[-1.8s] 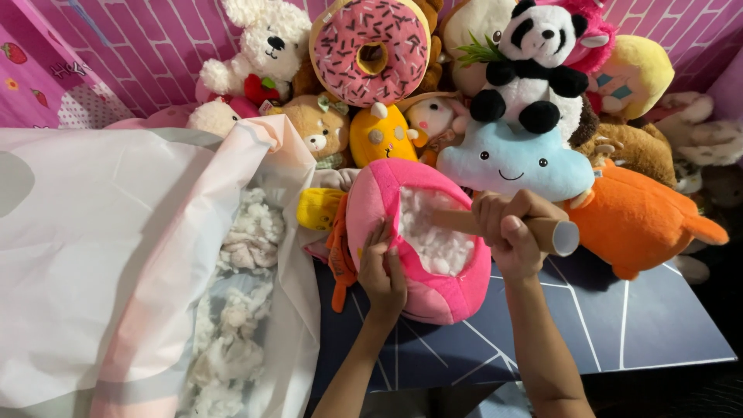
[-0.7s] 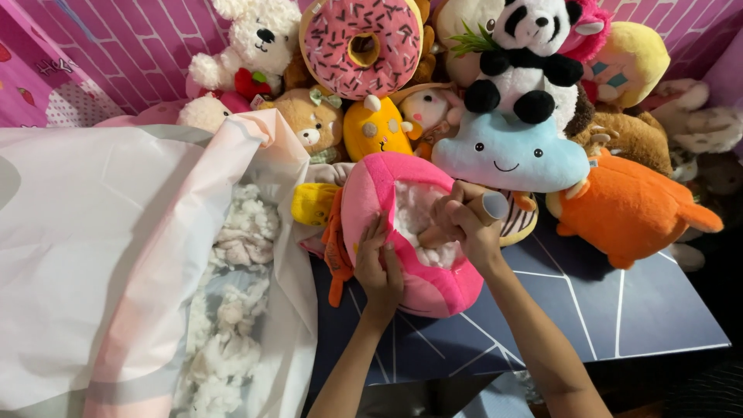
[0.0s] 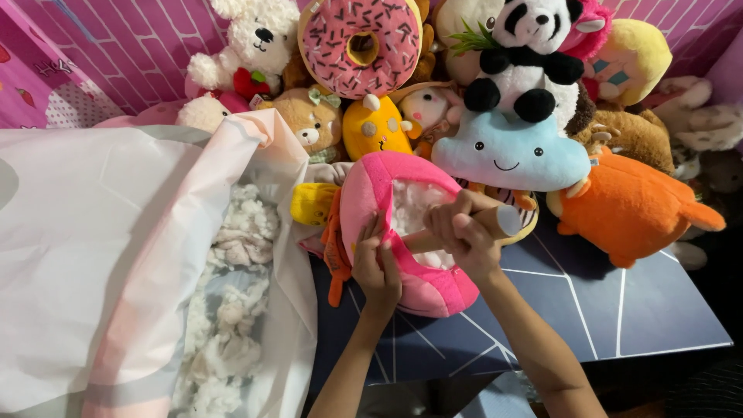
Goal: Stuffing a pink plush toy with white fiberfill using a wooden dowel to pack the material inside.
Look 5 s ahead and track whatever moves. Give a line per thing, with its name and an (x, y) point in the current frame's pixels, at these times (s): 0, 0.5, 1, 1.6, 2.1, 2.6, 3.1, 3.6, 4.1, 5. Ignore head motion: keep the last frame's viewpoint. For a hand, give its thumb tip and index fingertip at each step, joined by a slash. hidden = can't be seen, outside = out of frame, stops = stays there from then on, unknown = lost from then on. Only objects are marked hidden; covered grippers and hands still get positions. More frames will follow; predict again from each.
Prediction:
brown dowel tube: (457, 232) (455, 228) (499, 215) (462, 220) (471, 218) (452, 220) (450, 227) (479, 224) (436, 204) (489, 224)
right hand: (455, 216)/(460, 240) (459, 211)/(460, 231) (536, 194)/(527, 218) (472, 195)/(472, 221) (459, 200)/(469, 221) (429, 202)/(439, 223) (446, 204)/(452, 229) (508, 203)/(500, 226) (439, 188)/(436, 208) (509, 212)/(502, 231)

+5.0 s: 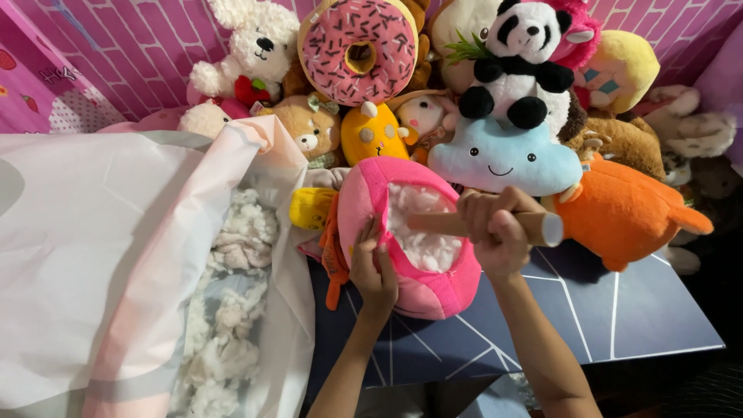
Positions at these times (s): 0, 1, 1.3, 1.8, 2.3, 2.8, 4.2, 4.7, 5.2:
brown dowel tube: (482, 225) (520, 264) (514, 259) (519, 271) stops
left hand: (380, 243)/(384, 237) (387, 246)/(382, 231) (386, 247)/(382, 232) (381, 251)/(378, 229) (368, 263)/(363, 229) (362, 260)/(356, 227) (245, 414)/(213, 394) (242, 403)/(215, 377) (233, 401)/(202, 384)
right hand: (501, 213)/(495, 232) (475, 291)/(501, 277) (469, 305)/(485, 275) (484, 292)/(486, 269) (488, 289)/(487, 263) (491, 288)/(490, 249) (288, 364)/(275, 337) (245, 367)/(227, 328) (248, 362)/(231, 317)

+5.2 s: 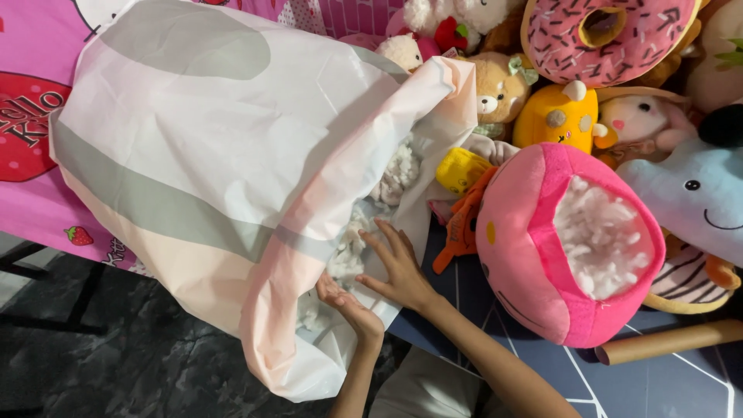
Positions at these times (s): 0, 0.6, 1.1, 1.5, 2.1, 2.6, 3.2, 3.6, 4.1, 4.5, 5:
handful of white fiberfill: hidden hidden hidden hidden (366, 239) (371, 247) (370, 231) (369, 230) (357, 229) (365, 233) (419, 201)
left hand: (338, 300)/(317, 274) (341, 304)/(322, 276) (343, 296)/(324, 268) (345, 298)/(324, 264) (352, 294)/(336, 258) (354, 291)/(339, 255) (358, 283)/(343, 253) (364, 277)/(345, 248) (354, 284)/(341, 252) (373, 269)/(353, 240) (374, 271)/(354, 241)
right hand: (357, 277)/(360, 233) (385, 238)/(366, 206) (362, 265)/(346, 258) (405, 230)/(394, 234) (361, 257)/(366, 216) (382, 247)/(372, 237) (377, 251)/(370, 238) (366, 252)/(373, 213) (371, 239)/(351, 216) (364, 245)/(369, 232) (415, 211)/(422, 204)

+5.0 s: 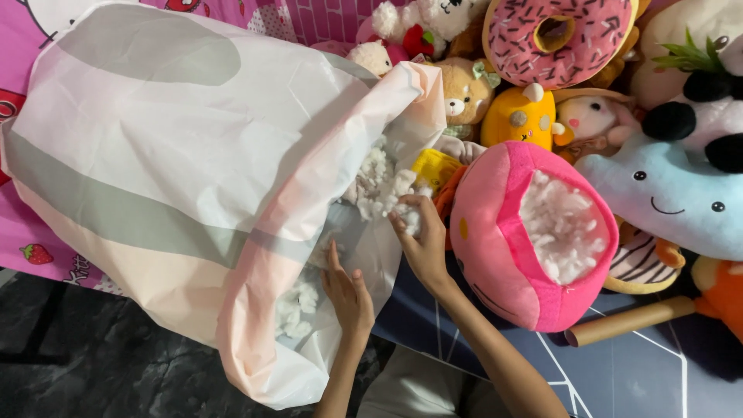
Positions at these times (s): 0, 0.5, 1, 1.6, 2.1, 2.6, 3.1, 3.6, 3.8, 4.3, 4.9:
handful of white fiberfill: (395, 200) (517, 209) (563, 202) (560, 199) (567, 215) (561, 206) hidden hidden hidden hidden hidden
left hand: (355, 270)/(333, 242) (421, 256)/(404, 223) (534, 207)/(526, 175) (512, 211)/(525, 184) (497, 210)/(524, 184) (498, 213)/(524, 187) stops
right hand: (392, 210)/(398, 202) (513, 226)/(521, 212) (542, 231)/(545, 206) (533, 227)/(529, 211) (564, 238)/(580, 200) (521, 232)/(510, 217) (511, 246)/(537, 202) (531, 226)/(542, 195) (526, 220)/(536, 197) (559, 250)/(561, 241) (542, 256)/(539, 248)

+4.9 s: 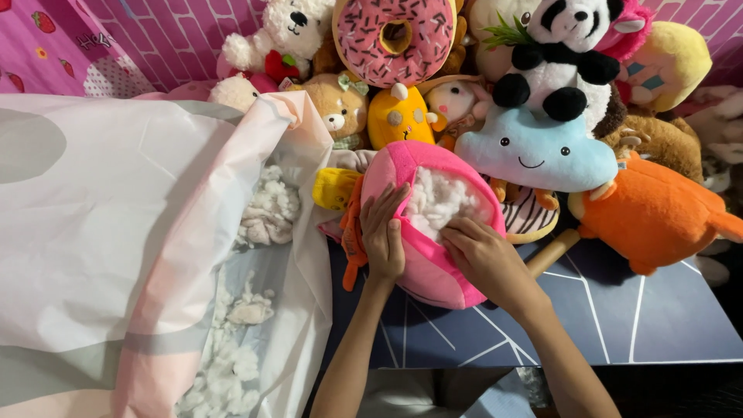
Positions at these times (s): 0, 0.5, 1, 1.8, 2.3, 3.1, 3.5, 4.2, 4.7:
brown dowel tube: (543, 260) (543, 260) (543, 260) (561, 297) (533, 257) (564, 228) (479, 211) (470, 212) (461, 216)
left hand: (394, 220)/(410, 187) (392, 221)/(409, 188) (392, 221)/(408, 189) (426, 247)/(437, 240) (434, 247)/(443, 247) (430, 243)/(437, 243) (425, 241)/(433, 238) (399, 216)/(393, 191) (381, 221)/(400, 207)
right hand: (443, 243)/(439, 237) (429, 252)/(434, 209) (471, 250)/(459, 197) (535, 296)/(542, 292) (548, 259)/(542, 273) (594, 221)/(583, 247) (471, 197)/(475, 221) (494, 216)/(487, 228) (471, 216)/(465, 230)

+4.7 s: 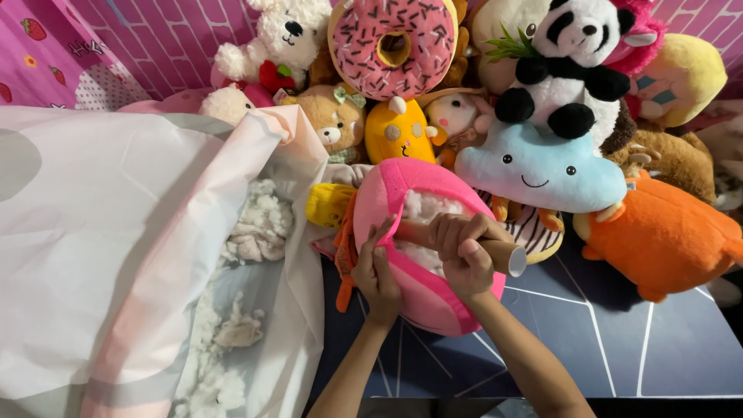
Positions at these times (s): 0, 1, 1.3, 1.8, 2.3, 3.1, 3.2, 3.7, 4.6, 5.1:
brown dowel tube: (457, 244) (473, 220) (529, 257) (480, 252) (486, 231) (465, 257) (465, 259) (505, 245) (491, 229) (535, 239)
left hand: (374, 244)/(394, 228) (384, 246)/(401, 227) (385, 248)/(402, 227) stops
right hand: (469, 243)/(462, 255) (476, 206)/(470, 225) (574, 252)/(560, 275) (485, 234)/(483, 259) (493, 215)/(492, 238) (465, 258)/(462, 273) (458, 259)/(456, 274) (536, 245)/(526, 261) (476, 214)/(487, 235) (571, 239)/(564, 249)

